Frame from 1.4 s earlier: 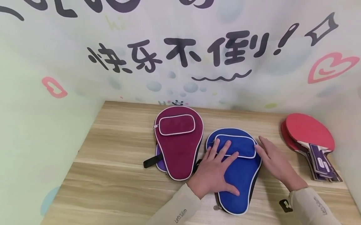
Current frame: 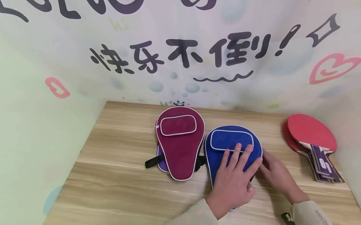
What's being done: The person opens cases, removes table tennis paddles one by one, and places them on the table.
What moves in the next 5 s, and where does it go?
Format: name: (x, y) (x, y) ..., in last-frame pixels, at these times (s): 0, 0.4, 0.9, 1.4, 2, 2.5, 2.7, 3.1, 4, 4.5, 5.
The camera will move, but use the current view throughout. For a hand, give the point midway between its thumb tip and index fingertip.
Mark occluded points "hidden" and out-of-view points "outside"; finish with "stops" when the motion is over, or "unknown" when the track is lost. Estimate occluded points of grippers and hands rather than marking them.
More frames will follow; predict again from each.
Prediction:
blue paddle case: (234, 164) (231, 159) (218, 162) (209, 162) stops
red paddle with blue-black handle: hidden hidden (235, 155) (235, 155) (235, 155) (235, 155) (236, 155) (241, 151) (321, 130) (314, 135) (314, 135)
left hand: (254, 171) (242, 165) (198, 165) (181, 159) (184, 164) unknown
right hand: (255, 153) (254, 155) (254, 152) (254, 152) (258, 159) (234, 178) (230, 181) (248, 177) (329, 152) (328, 153) (324, 151)

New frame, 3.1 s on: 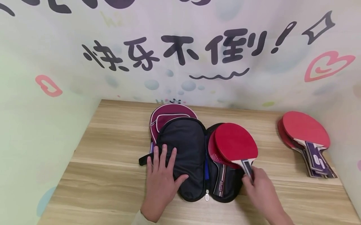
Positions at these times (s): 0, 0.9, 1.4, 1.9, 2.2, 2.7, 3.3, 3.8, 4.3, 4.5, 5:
red paddle with blue-black handle: (237, 149) (315, 128) (309, 132) stops
red paddle with dark striped handle: (223, 159) (223, 159) (223, 159) (223, 159) (223, 159) (229, 154) (236, 150) (261, 139) (320, 128) (316, 130) (316, 130)
right hand: (244, 175) (323, 149) (321, 150) (318, 148) (265, 154) (222, 179) (242, 176) (274, 161) (331, 148) stops

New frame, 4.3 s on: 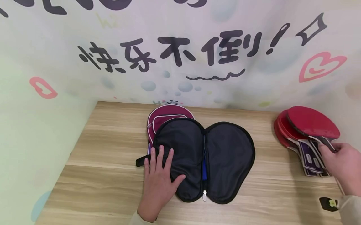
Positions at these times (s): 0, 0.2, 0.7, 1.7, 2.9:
right hand: (326, 147) (325, 147) (326, 148) (311, 136) unknown

